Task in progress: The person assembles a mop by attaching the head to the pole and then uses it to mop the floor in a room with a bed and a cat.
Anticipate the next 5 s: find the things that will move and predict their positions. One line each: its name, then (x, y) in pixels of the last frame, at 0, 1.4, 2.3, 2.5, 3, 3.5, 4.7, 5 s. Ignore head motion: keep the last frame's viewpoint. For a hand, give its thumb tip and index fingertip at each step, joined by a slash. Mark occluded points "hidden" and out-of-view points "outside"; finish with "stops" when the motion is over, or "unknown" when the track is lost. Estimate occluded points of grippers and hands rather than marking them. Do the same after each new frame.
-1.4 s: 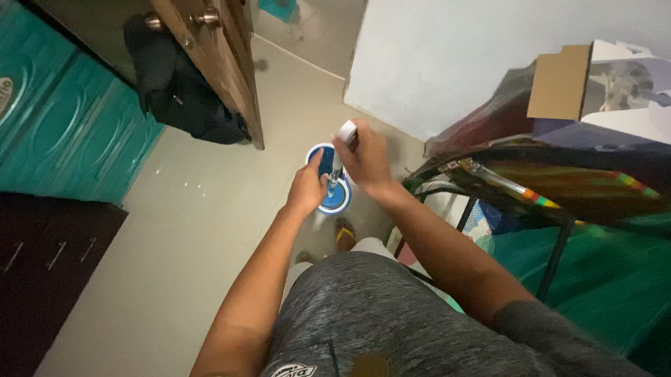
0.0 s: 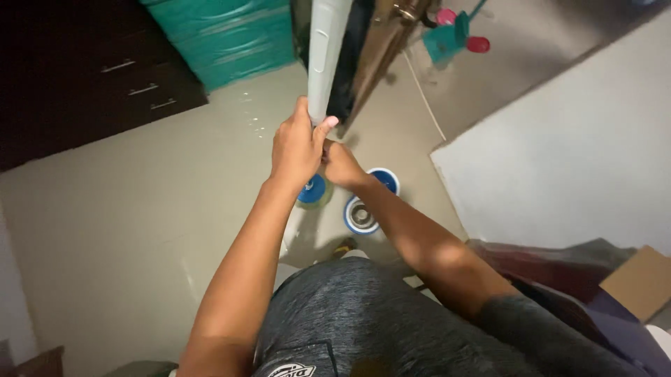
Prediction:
spin mop with round blue head and metal pole: (318, 121) (158, 175) (175, 119) (180, 127) (173, 133) (170, 130) (156, 182) (171, 203)
left hand: (333, 117)/(314, 108) (163, 184)/(149, 178) (215, 215)/(192, 183) (222, 228)/(199, 183) (218, 232)/(203, 198) (213, 231)/(193, 192) (169, 193)/(156, 182) (176, 211)/(166, 203)
right hand: (317, 161)/(307, 147) (182, 186)/(176, 161) (161, 157)/(165, 148) (157, 163)/(161, 157) (156, 168)/(161, 161) (150, 164)/(153, 159) (158, 133)/(153, 135) (105, 169)/(119, 194)

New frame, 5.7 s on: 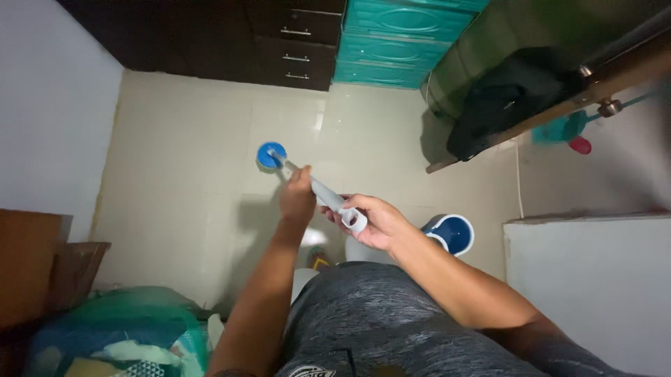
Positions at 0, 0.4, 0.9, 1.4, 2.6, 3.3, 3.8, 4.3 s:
spin mop with round blue head and metal pole: (295, 170) (272, 129) (274, 103) (276, 93) (284, 108) (270, 110) (316, 114) (311, 107)
left hand: (307, 184)/(309, 167) (291, 179)/(274, 155) (251, 137)/(248, 115) (254, 121)/(256, 107) (219, 135)/(225, 117) (216, 133)/(225, 119) (222, 135)/(230, 123) (220, 141)/(228, 127)
right hand: (345, 203)/(327, 201) (302, 168)/(290, 159) (284, 136)/(286, 140) (301, 131)/(306, 136) (267, 153)/(268, 155) (287, 156)/(295, 154) (322, 154)/(329, 154) (308, 145)/(309, 149)

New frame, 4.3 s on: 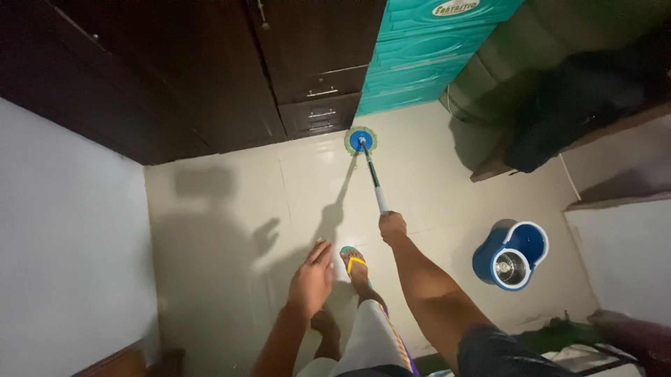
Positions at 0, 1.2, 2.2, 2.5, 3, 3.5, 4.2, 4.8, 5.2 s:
spin mop with round blue head and metal pole: (373, 175) (342, 180) (343, 199) (382, 191) (348, 195) (312, 212) (381, 192) (360, 201) (314, 223)
left hand: (329, 266)/(329, 246) (319, 259)/(318, 240) (325, 277)/(324, 257) (332, 280)/(333, 260) (329, 282)/(329, 261) (325, 286)/(324, 265) (343, 271)/(342, 251) (330, 275)/(329, 255) (324, 290)/(323, 268)
right hand: (383, 216)/(383, 218) (341, 227)/(346, 231) (384, 240)/(387, 233) (409, 234)/(412, 235) (359, 236)/(362, 239) (346, 259)/(348, 250) (421, 235)/(421, 230) (365, 255)/(370, 252) (342, 280)/(346, 270)

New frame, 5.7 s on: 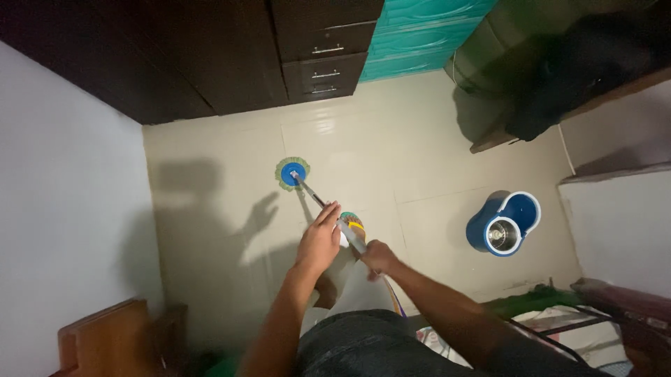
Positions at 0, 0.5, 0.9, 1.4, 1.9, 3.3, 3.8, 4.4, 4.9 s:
spin mop with round blue head and metal pole: (318, 200) (314, 162) (316, 166) (318, 187) (310, 150) (385, 145) (375, 163) (323, 191) (374, 192)
left hand: (337, 228)/(337, 206) (321, 226)/(319, 206) (323, 226)/(319, 209) (318, 221)/(313, 202) (304, 226)/(300, 207) (336, 212)/(335, 194) (333, 218)/(331, 201) (327, 236)/(326, 216) (359, 242)/(357, 222)
right hand: (355, 254)/(366, 259) (335, 197)/(335, 193) (343, 217)/(348, 206) (349, 231)/(351, 230) (344, 189)/(342, 181) (411, 185)/(413, 190) (382, 206)/(384, 208) (348, 234)/(351, 233) (413, 231)/(415, 226)

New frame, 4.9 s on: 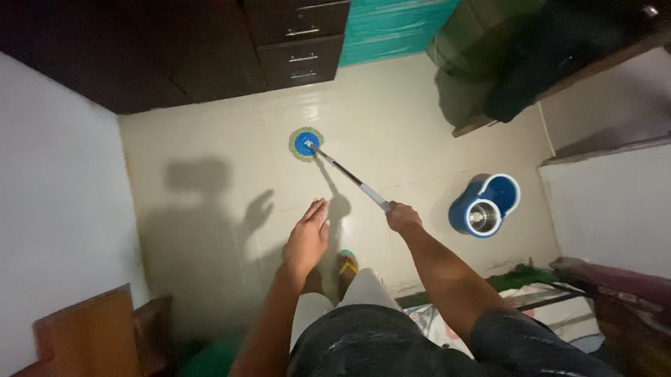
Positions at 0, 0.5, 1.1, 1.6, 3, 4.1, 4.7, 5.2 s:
spin mop with round blue head and metal pole: (349, 175) (387, 177) (338, 192) (318, 208) (369, 205) (378, 225) (326, 241) (345, 262)
left hand: (326, 223)/(324, 204) (351, 236)/(350, 216) (346, 261)/(343, 242) (346, 270)/(342, 250) (347, 262)/(345, 241) (306, 280)/(308, 259) (306, 293)/(308, 272) (316, 298)/(320, 277)
right hand: (388, 212)/(390, 208) (412, 220)/(413, 226) (358, 234)/(360, 241) (357, 245)/(359, 247) (381, 247)/(383, 254) (391, 271)/(391, 272) (352, 301)/(350, 297) (386, 316)/(387, 311)

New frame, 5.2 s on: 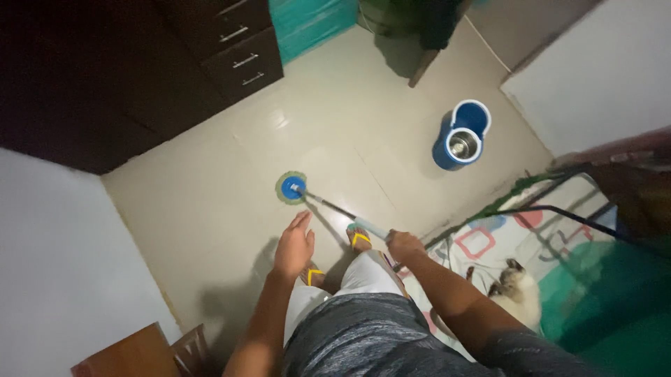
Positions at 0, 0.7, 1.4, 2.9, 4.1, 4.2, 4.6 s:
spin mop with round blue head and metal pole: (338, 209) (370, 197) (306, 217) (284, 109) (318, 110) (315, 96) (306, 57)
left hand: (311, 231)/(309, 213) (301, 232)/(298, 214) (289, 230)/(286, 212) (264, 148)/(259, 139) (282, 156)/(278, 144) (284, 141)/(279, 130) (286, 111)/(280, 102)
right hand: (391, 242)/(391, 240) (389, 245)/(391, 244) (341, 248)/(342, 240) (320, 138)/(318, 139) (339, 139)/(339, 145) (338, 125)/(336, 130) (330, 85)/(330, 90)

